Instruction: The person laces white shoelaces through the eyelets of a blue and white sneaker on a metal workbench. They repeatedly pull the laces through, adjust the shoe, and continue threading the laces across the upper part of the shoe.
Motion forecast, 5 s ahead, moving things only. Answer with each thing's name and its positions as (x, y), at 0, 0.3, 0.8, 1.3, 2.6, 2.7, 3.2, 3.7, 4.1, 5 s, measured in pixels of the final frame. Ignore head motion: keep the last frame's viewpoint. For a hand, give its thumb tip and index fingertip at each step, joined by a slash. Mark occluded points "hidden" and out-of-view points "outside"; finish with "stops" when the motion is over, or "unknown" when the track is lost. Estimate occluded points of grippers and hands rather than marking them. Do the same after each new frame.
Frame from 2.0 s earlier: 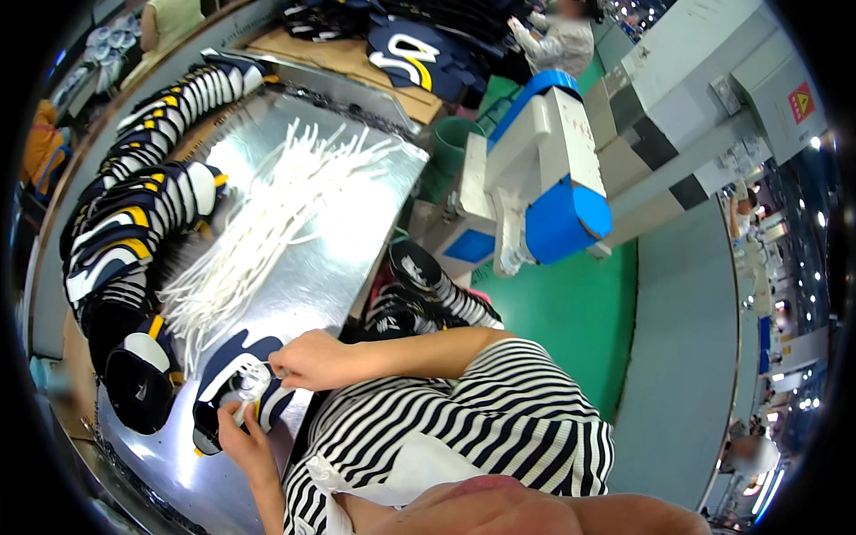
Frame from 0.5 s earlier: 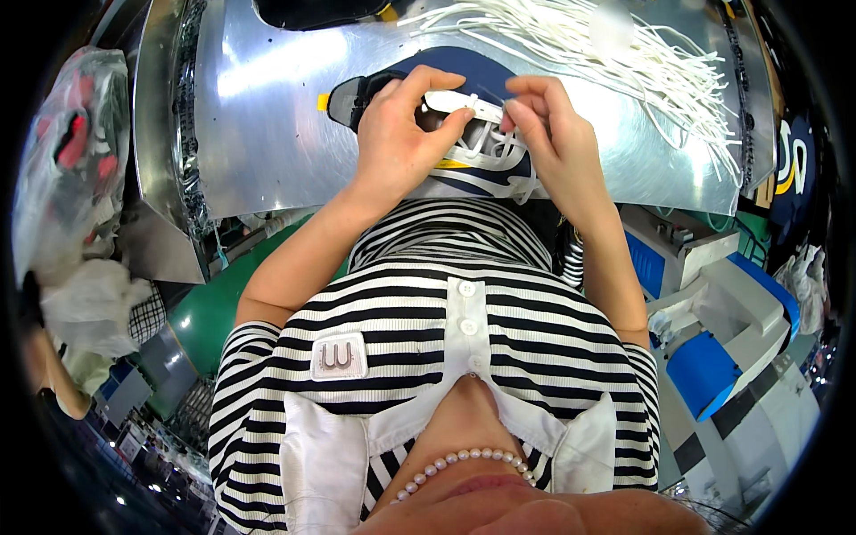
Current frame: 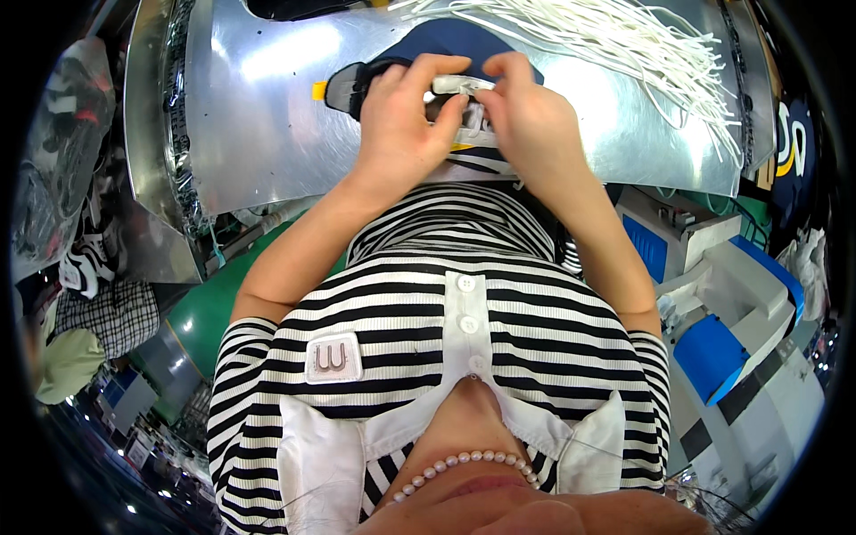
navy and white sneaker upper: (448, 94) (444, 90) (451, 85) (447, 82) (430, 37) (442, 38) (448, 27) (426, 59) (423, 66) (424, 66)
white shoelace: (472, 110) (475, 102) (483, 94) (479, 85) (456, 40) (479, 60) (497, 52) (475, 66) (466, 71) (469, 69)
lacing awl with gray handle: (510, 83) (511, 81) (534, 95) (505, 89) (544, 144) (523, 102) (517, 116) (544, 109) (512, 79) (500, 115)
left hand: (456, 102)/(458, 68) (440, 86)/(443, 49) (459, 76)/(453, 46) (458, 59)/(454, 33) (445, 80)/(430, 58) (461, 100)/(453, 77) (464, 99)/(475, 71) (442, 90)/(446, 69) (451, 100)/(451, 73) (458, 106)/(444, 88)
right hand: (478, 95)/(493, 75) (502, 92)/(511, 84) (510, 88)/(511, 71) (501, 89)/(495, 74) (511, 141)/(512, 130) (490, 101)/(490, 97) (484, 117)/(479, 105) (499, 107)/(493, 98) (477, 67)/(481, 55) (481, 110)/(494, 105)

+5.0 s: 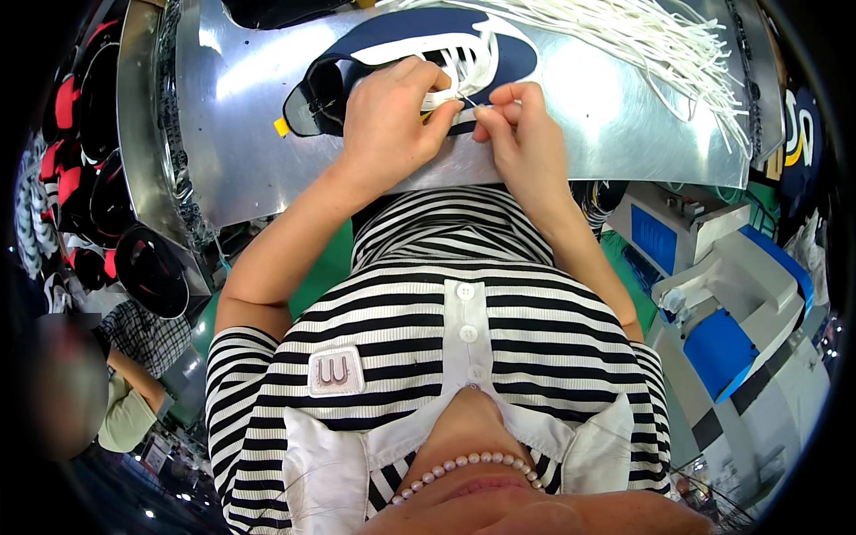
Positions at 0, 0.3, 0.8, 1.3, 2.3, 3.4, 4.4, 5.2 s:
navy and white sneaker upper: (417, 67) (418, 75) (397, 79) (417, 88) (400, 99) (412, 102) (417, 95) (424, 88)
white shoelace: (465, 67) (463, 81) (445, 113) (478, 93) (455, 110) (451, 108) (466, 97) (464, 76)
lacing awl with gray handle: (500, 114) (504, 123) (453, 81) (465, 85) (490, 95) (502, 66) (510, 143) (501, 106)
left hand: (455, 107)/(439, 88) (435, 113)/(436, 101) (425, 122)/(430, 115) (442, 137)/(449, 115) (424, 98)/(405, 65) (430, 119)/(425, 65) (415, 144)/(411, 100) (433, 119)/(424, 97)
right hand: (480, 110)/(493, 103) (479, 129)/(500, 116) (457, 95)/(456, 77) unknown

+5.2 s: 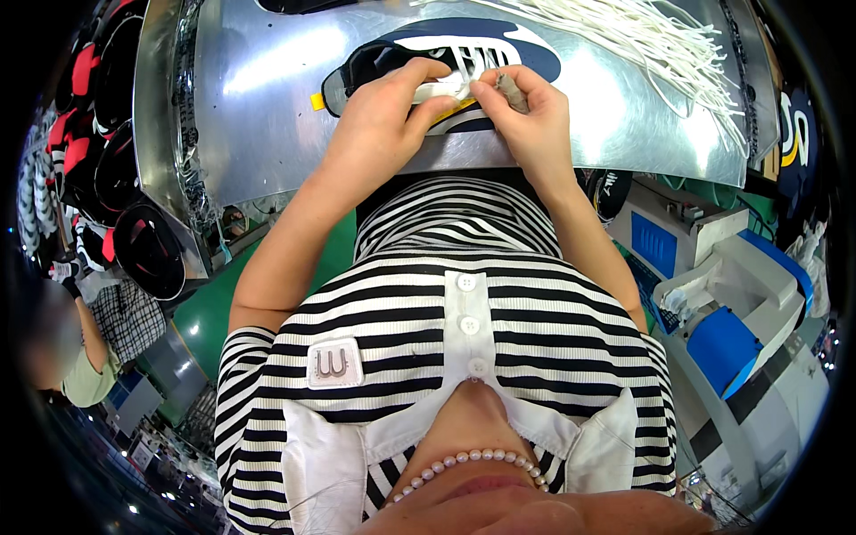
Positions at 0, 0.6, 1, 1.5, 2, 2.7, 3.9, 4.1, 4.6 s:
navy and white sneaker upper: (441, 70) (438, 78) (445, 82) (444, 81) (445, 95) (441, 118) (187, 35) stops
navy and white sneaker upper: (308, 5) (308, 5) (308, 5) (308, 5) (308, 5) (308, 5) outside outside (365, 69)
white shoelace: (476, 67) (480, 73) (483, 76) (480, 76) (484, 86) (193, 35) stops
white shoelace: hidden hidden hidden hidden hidden hidden hidden outside (466, 76)
lacing awl with gray handle: (511, 92) (498, 117) (497, 117) (509, 120) (540, 124) (539, 56) hidden outside (499, 50)
left hand: (447, 101)/(440, 81) (452, 103)/(441, 84) (455, 116)/(453, 93) (457, 114)/(453, 94) (453, 118)/(457, 97) (354, 174)/(312, 145) outside outside (239, 104)/(233, 80)
right hand: (474, 89)/(475, 89) (483, 120)/(491, 117) (483, 115)/(490, 99) (490, 125)/(498, 113) (522, 126)/(529, 118) (522, 56)/(525, 45) unknown

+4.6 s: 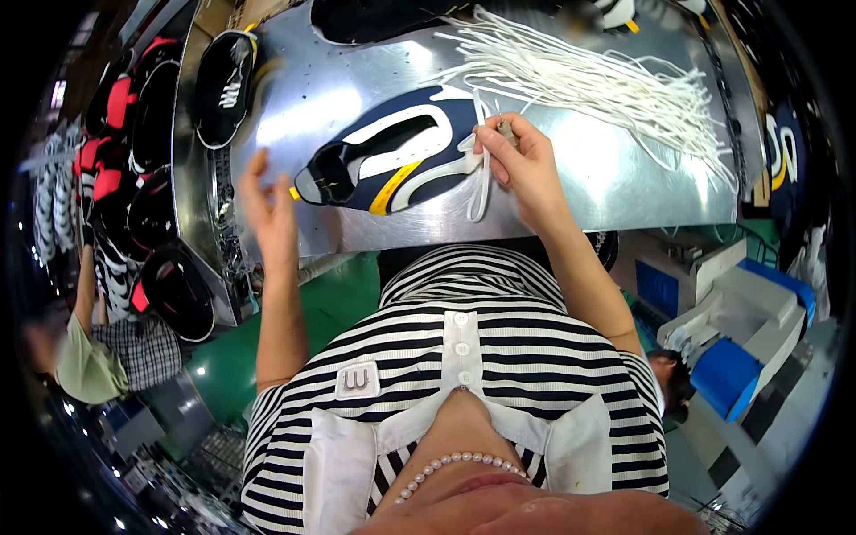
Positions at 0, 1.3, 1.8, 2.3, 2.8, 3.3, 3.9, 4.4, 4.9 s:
navy and white sneaker upper: (395, 154) (391, 151) (396, 155) (377, 144) (416, 142) (358, 89) (421, 148) (426, 143) (434, 148)
white shoelace: (480, 160) (446, 178) (442, 183) (438, 179) (462, 164) (425, 134) (497, 162) (480, 153) (479, 162)
lacing awl with gray handle: (507, 135) (472, 160) (477, 154) (516, 127) (549, 105) (476, 211) (517, 130) (493, 119) (501, 167)
left hand: (280, 174)/(274, 151) (425, 143)/(435, 142) (432, 151)/(438, 141) (400, 140)/(414, 141) (445, 174)/(439, 153) (373, 122)/(367, 98) (440, 167)/(439, 147) (467, 151)/(449, 146) (464, 155)/(452, 145)
right hand: (482, 128)/(479, 127) (449, 164)/(452, 160) (461, 154)/(462, 150) (457, 154)/(467, 138) (510, 106)/(528, 93) (459, 218)/(473, 216) (476, 135)/(479, 131) (470, 123)/(478, 108) (486, 167)/(495, 162)

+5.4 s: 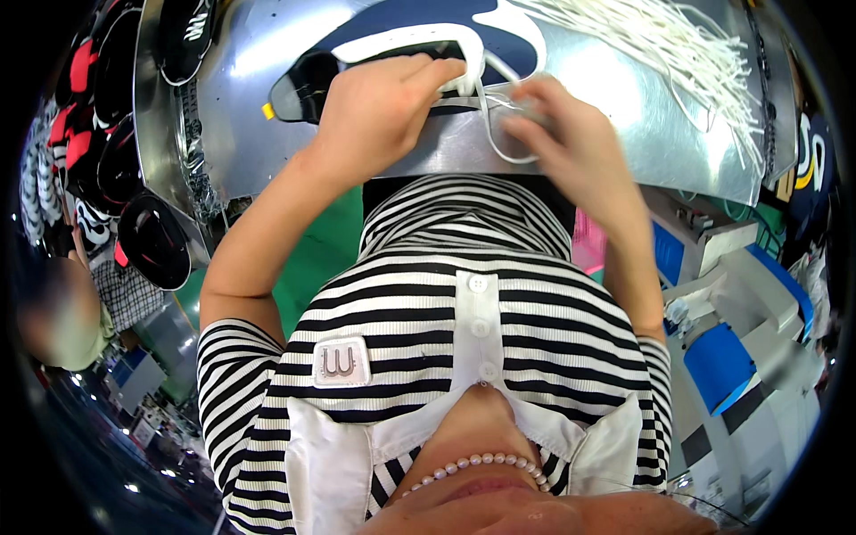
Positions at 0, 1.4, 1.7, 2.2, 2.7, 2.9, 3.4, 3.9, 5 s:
navy and white sneaker upper: (412, 60) (408, 72) (452, 50) (454, 34) (442, 31) (446, 23) (459, 34) (442, 50) (451, 36)
white shoelace: (488, 107) (460, 124) (397, 16) (430, 57) (460, 65) (514, 76) (496, 60) (490, 93) (500, 68)
lacing awl with gray handle: (532, 112) (555, 53) (605, 58) (585, 52) (562, 44) (611, 38) (549, 45) (516, 56) (539, 37)
left hand: (435, 94)/(453, 71) (418, 59)/(418, 49) (178, 69)/(178, 63) (393, 17)/(402, 13) (423, 26)/(430, 24) (482, 116)/(483, 114) (452, 39)/(433, 22) (484, 47)/(471, 52) (480, 51)/(478, 45)
right hand: (512, 115)/(528, 95) (507, 46)/(534, 38) (558, 42)/(575, 36) (556, 43)/(582, 37) (526, 35)/(533, 47) (586, 21)/(570, 22) (510, 43)/(510, 29) (491, 58)/(511, 29) (529, 41)/(525, 32)

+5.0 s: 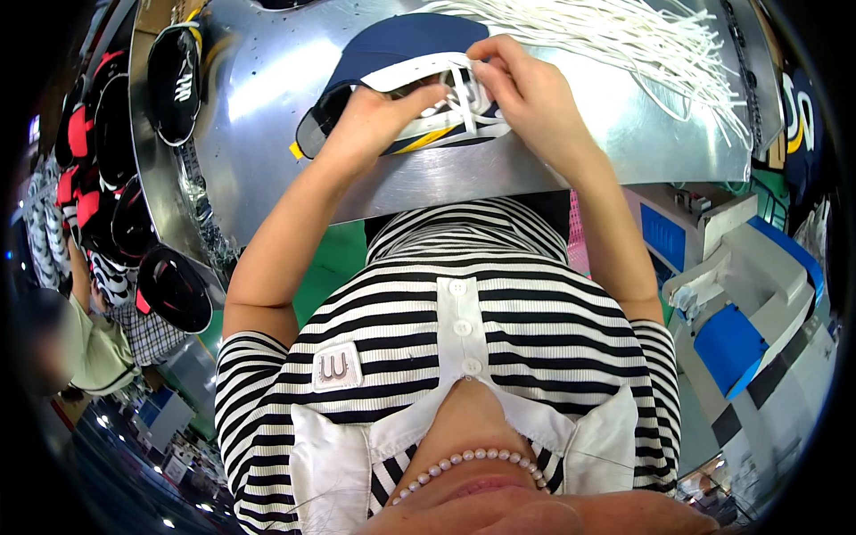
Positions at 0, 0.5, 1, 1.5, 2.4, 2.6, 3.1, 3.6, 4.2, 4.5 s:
navy and white sneaker upper: (408, 86) (418, 94) (415, 97) (414, 106) (419, 108) (408, 115) (410, 123) (402, 129) (409, 119) (410, 110)
white shoelace: (463, 100) (468, 100) (317, 73) (462, 92) (457, 112) (447, 131) (461, 131) (448, 130) (450, 118) (450, 110)
lacing awl with gray handle: (492, 64) (495, 75) (498, 87) (501, 98) (503, 115) (463, 117) (478, 81) (483, 104) (499, 98) (507, 96)
left hand: (441, 90)/(440, 81) (451, 82)/(440, 72) (79, 224)/(79, 140) (436, 122)/(427, 105) (450, 147)/(447, 137) (441, 157)/(436, 148) (436, 148)/(413, 92) (425, 114)/(408, 86) (415, 115)/(404, 77) (403, 102)/(397, 73)
right hand: (482, 71)/(479, 62) (477, 47)/(470, 39) (475, 39)/(478, 35) (490, 101)/(486, 88) (476, 130)/(479, 117) (456, 128)/(449, 117) (449, 87)/(445, 78) (458, 113)/(463, 93) (464, 104)/(477, 84) (476, 115)/(495, 93)

